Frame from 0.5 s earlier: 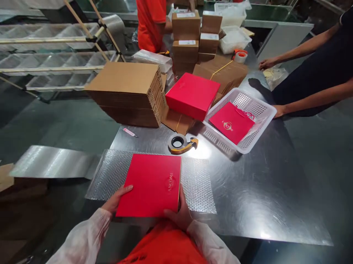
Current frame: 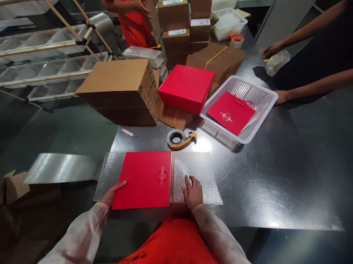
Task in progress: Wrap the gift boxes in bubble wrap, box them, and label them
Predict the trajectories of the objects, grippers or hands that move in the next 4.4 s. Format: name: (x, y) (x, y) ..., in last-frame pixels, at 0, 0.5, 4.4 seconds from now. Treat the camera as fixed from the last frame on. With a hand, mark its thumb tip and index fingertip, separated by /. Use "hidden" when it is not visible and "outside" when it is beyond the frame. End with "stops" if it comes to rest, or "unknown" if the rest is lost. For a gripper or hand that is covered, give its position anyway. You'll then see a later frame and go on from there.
red gift box: (147, 181) (142, 179) (116, 179)
bubble wrap sheet: (182, 178) (182, 178) (156, 178)
right hand: (183, 187)/(184, 176) (185, 189)/(186, 176) (177, 174)/(191, 167)

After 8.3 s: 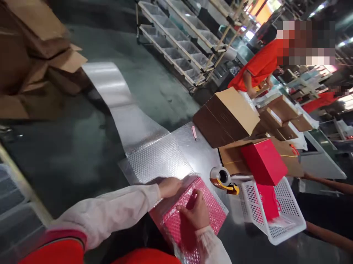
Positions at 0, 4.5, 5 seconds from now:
red gift box: (190, 219) (202, 219) (212, 233)
yellow tape dispenser: (223, 180) (223, 180) (220, 173)
bubble wrap sheet: (190, 216) (202, 217) (212, 230)

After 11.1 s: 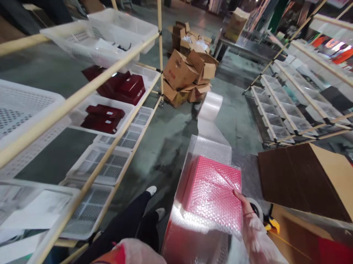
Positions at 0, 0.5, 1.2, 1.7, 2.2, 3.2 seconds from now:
long bubble wrap strip with roll: hidden hidden (183, 248) outside outside (202, 261)

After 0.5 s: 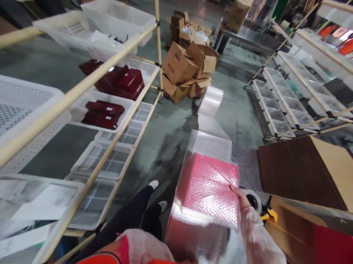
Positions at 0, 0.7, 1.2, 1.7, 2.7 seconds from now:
long bubble wrap strip with roll: hidden (185, 236) (195, 256) outside (203, 247)

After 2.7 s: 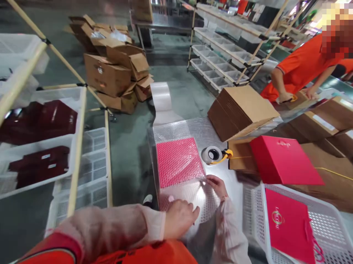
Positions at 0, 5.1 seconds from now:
long bubble wrap strip with roll: (186, 199) (171, 144)
left hand: (190, 215)/(195, 209) (166, 150)/(163, 155)
right hand: (207, 180)/(206, 179) (176, 133)/(181, 138)

